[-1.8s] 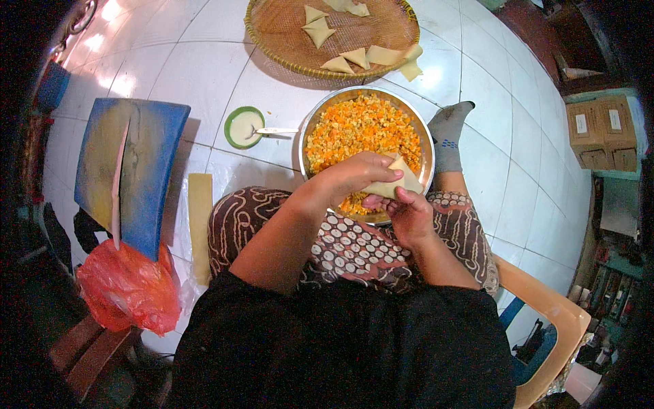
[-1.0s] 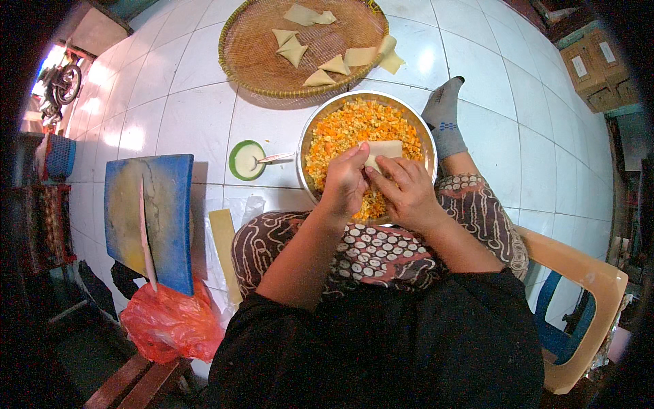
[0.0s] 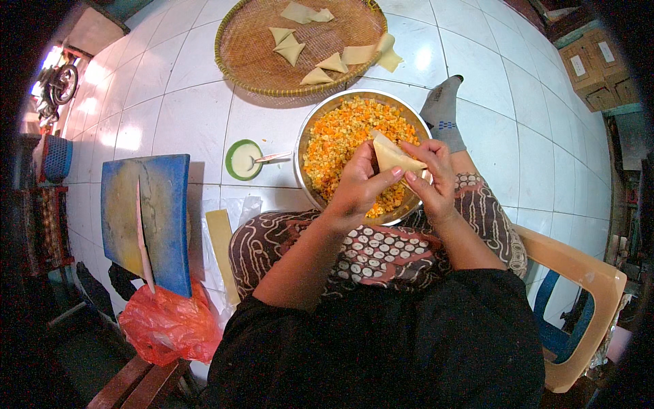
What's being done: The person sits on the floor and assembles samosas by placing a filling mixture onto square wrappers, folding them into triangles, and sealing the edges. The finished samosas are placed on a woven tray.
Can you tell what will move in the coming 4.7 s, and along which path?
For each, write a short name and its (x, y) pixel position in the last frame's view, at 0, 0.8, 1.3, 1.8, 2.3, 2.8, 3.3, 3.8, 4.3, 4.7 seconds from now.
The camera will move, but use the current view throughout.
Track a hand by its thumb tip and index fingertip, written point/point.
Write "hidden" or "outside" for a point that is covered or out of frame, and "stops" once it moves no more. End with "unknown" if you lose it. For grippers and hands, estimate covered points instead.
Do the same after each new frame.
folded triangular samosa: (393, 156) (374, 148) (391, 157) (385, 174) (295, 133) (250, 154) (240, 163) stops
left hand: (399, 169)/(397, 144) (379, 153)/(382, 141) (394, 164)/(400, 153) (366, 146)/(385, 146) (273, 171)/(280, 149) (227, 167)/(236, 162) (222, 170)/(227, 166) (223, 170)/(228, 165) (216, 170)/(225, 161) (216, 170)/(227, 159)
right hand: (409, 176)/(411, 145) (401, 187)/(394, 175) (414, 166)/(400, 145) (392, 190)/(374, 160) (284, 170)/(276, 140) (272, 159)/(268, 147) (288, 160)/(281, 148) (287, 164)/(273, 153) (281, 166)/(272, 159) (280, 165)/(274, 158)

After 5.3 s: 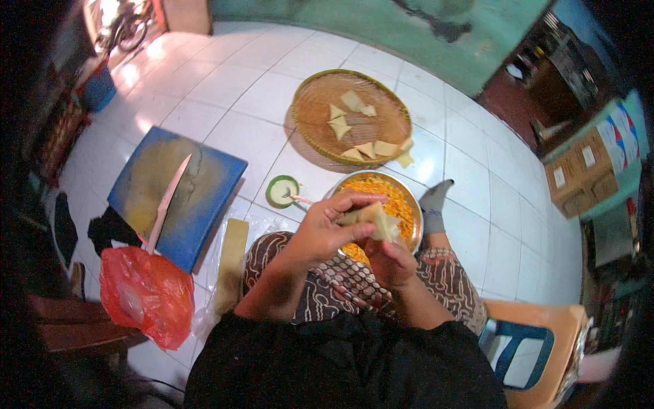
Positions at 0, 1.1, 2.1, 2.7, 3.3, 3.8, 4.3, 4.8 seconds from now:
folded triangular samosa: (374, 221) (365, 259) (360, 257) (331, 236) (323, 115) stops
foil-wrapped snack: hidden (591, 348) (591, 348) (591, 348) (591, 348) (581, 344) (534, 349) (433, 367)
left hand: (371, 228)/(375, 196) (395, 274)/(401, 267) (389, 267)/(391, 258) (359, 224)/(360, 228) (312, 179)/(317, 179) (329, 187)/(334, 186) (448, 292)/(464, 275) (421, 336)/(435, 325)
right hand: (383, 246)/(363, 207) (405, 299)/(413, 273) (394, 281)/(398, 261) (369, 324)/(365, 302) (558, 385)/(563, 374) (569, 368)/(579, 358) (521, 379)/(549, 344) (429, 380)/(437, 314)

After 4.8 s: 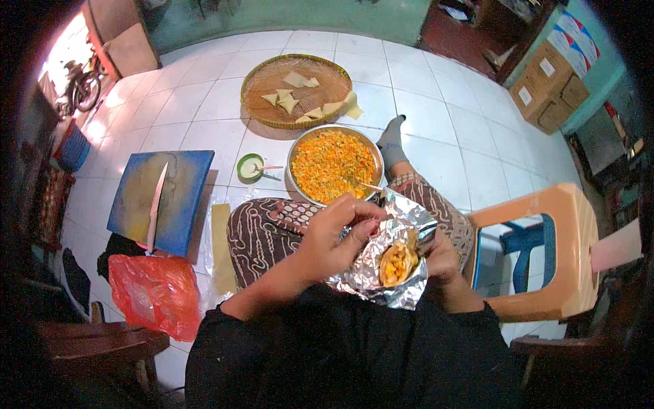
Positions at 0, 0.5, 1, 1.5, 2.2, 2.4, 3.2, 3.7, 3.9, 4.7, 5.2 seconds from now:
foil-wrapped snack: (390, 254) (407, 210) (455, 264) (492, 315) (586, 220) (597, 241) (603, 281) (594, 266) stops
pastry wrapper strip: hidden hidden hidden hidden hidden hidden hidden hidden (321, 88) (337, 102) (336, 102)
left hand: (371, 227)/(379, 212) (385, 253)/(382, 215) (383, 317)/(375, 321) (395, 359)/(376, 366) (359, 196)/(363, 176) (347, 150)/(351, 129) (279, 137)/(277, 130) (278, 141)/(275, 133) (280, 139)/(278, 133) (290, 150)/(288, 143) (291, 148)/(290, 143)
right hand: (407, 283)/(393, 213) (409, 246)/(421, 194) (414, 251)/(393, 226) (440, 267)/(431, 233) (599, 249)/(599, 225) (611, 256)/(615, 242) (615, 289)/(617, 286) (428, 147)/(430, 131) (383, 124)/(381, 118) (368, 110)/(365, 105) (367, 110)/(364, 107)

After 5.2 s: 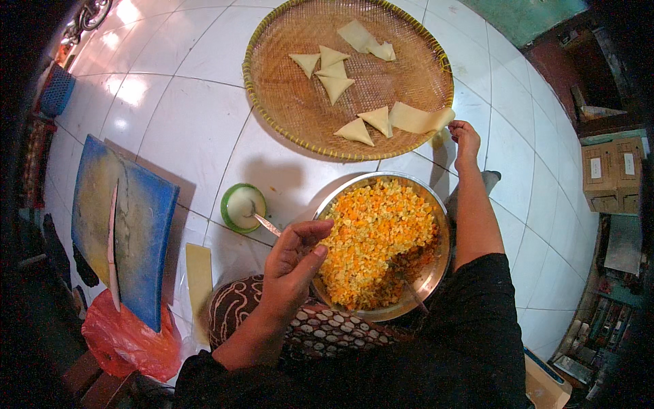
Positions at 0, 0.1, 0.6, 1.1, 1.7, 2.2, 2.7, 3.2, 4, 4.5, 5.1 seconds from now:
pastry wrapper strip: (423, 119) (425, 120) (457, 142) (423, 332) outside outside outside outside outside outside outside
left hand: (323, 249)/(324, 225) (324, 249)/(325, 225) (332, 249)/(334, 228) (357, 241)/(399, 251) outside/(422, 389) outside outside outside/(425, 406) (409, 370)/(442, 344) (387, 331)/(420, 317) (398, 378)/(420, 341)
right hand: (454, 131)/(450, 123) (454, 130)/(451, 125) (471, 131)/(464, 131) (470, 230)/(450, 208) (430, 381)/(413, 353) (424, 400)/(414, 379) (438, 398)/(426, 383) outside (454, 374)/(456, 357) (392, 368)/(397, 363) (424, 355)/(444, 321)

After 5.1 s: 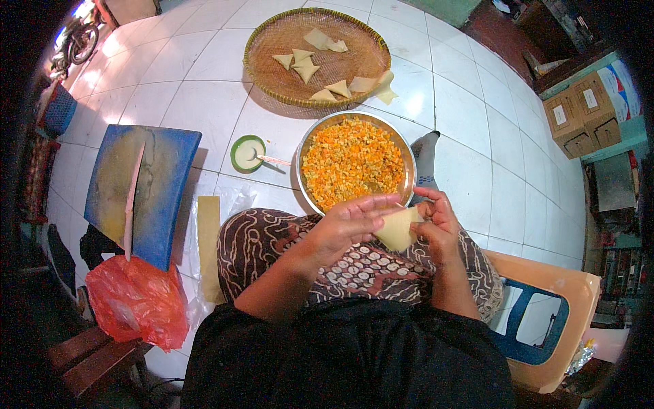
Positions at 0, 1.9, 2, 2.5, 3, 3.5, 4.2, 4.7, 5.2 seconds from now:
pastry wrapper strip: (398, 227) (339, 167) (340, 166) (353, 173) (361, 175) (356, 175) (349, 164) stops
long metal filling spoon: hidden (381, 203) (382, 203) (424, 175) (387, 185) (422, 172) (395, 198) (392, 192) (395, 179)
left hand: (384, 219)/(398, 202) (347, 192)/(343, 160) (348, 192)/(343, 158) (355, 194)/(351, 165) (362, 201)/(363, 171) (362, 193)/(361, 170) (358, 188)/(351, 156) (354, 188)/(349, 157) (353, 187)/(345, 157)
right hand: (410, 226)/(415, 189) (401, 198)/(395, 198) (403, 195)/(397, 196) (453, 176)/(443, 172) (428, 207)/(416, 197) (454, 192)/(445, 182) (410, 194)/(405, 193) (419, 189)/(412, 188) (407, 188)/(405, 184)

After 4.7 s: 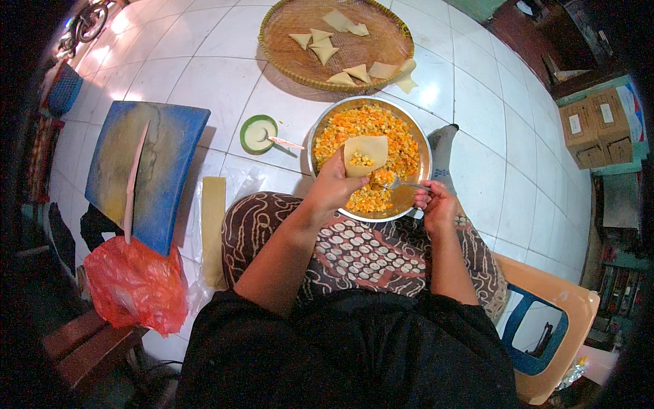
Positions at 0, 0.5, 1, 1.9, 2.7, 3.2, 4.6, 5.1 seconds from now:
pastry wrapper strip: (365, 154) (363, 154) (364, 153) (380, 173) (385, 182) (377, 168) (386, 186) (389, 177)
long metal filling spoon: (407, 184) (411, 171) (403, 188) (427, 176) (430, 187) (415, 198) stops
left hand: (371, 179)/(368, 145) (370, 178)/(364, 145) (369, 177)/(365, 146) (379, 198)/(382, 166) (392, 192)/(388, 181) (381, 176)/(381, 168) (393, 202)/(395, 185) (395, 202)/(397, 177)
right hand: (435, 184)/(428, 182) (423, 182)/(421, 178) (425, 183)/(418, 182) (457, 189)/(448, 181) (466, 197)/(457, 190) (423, 189)/(417, 184) (404, 188)/(405, 181) (419, 183)/(417, 171)

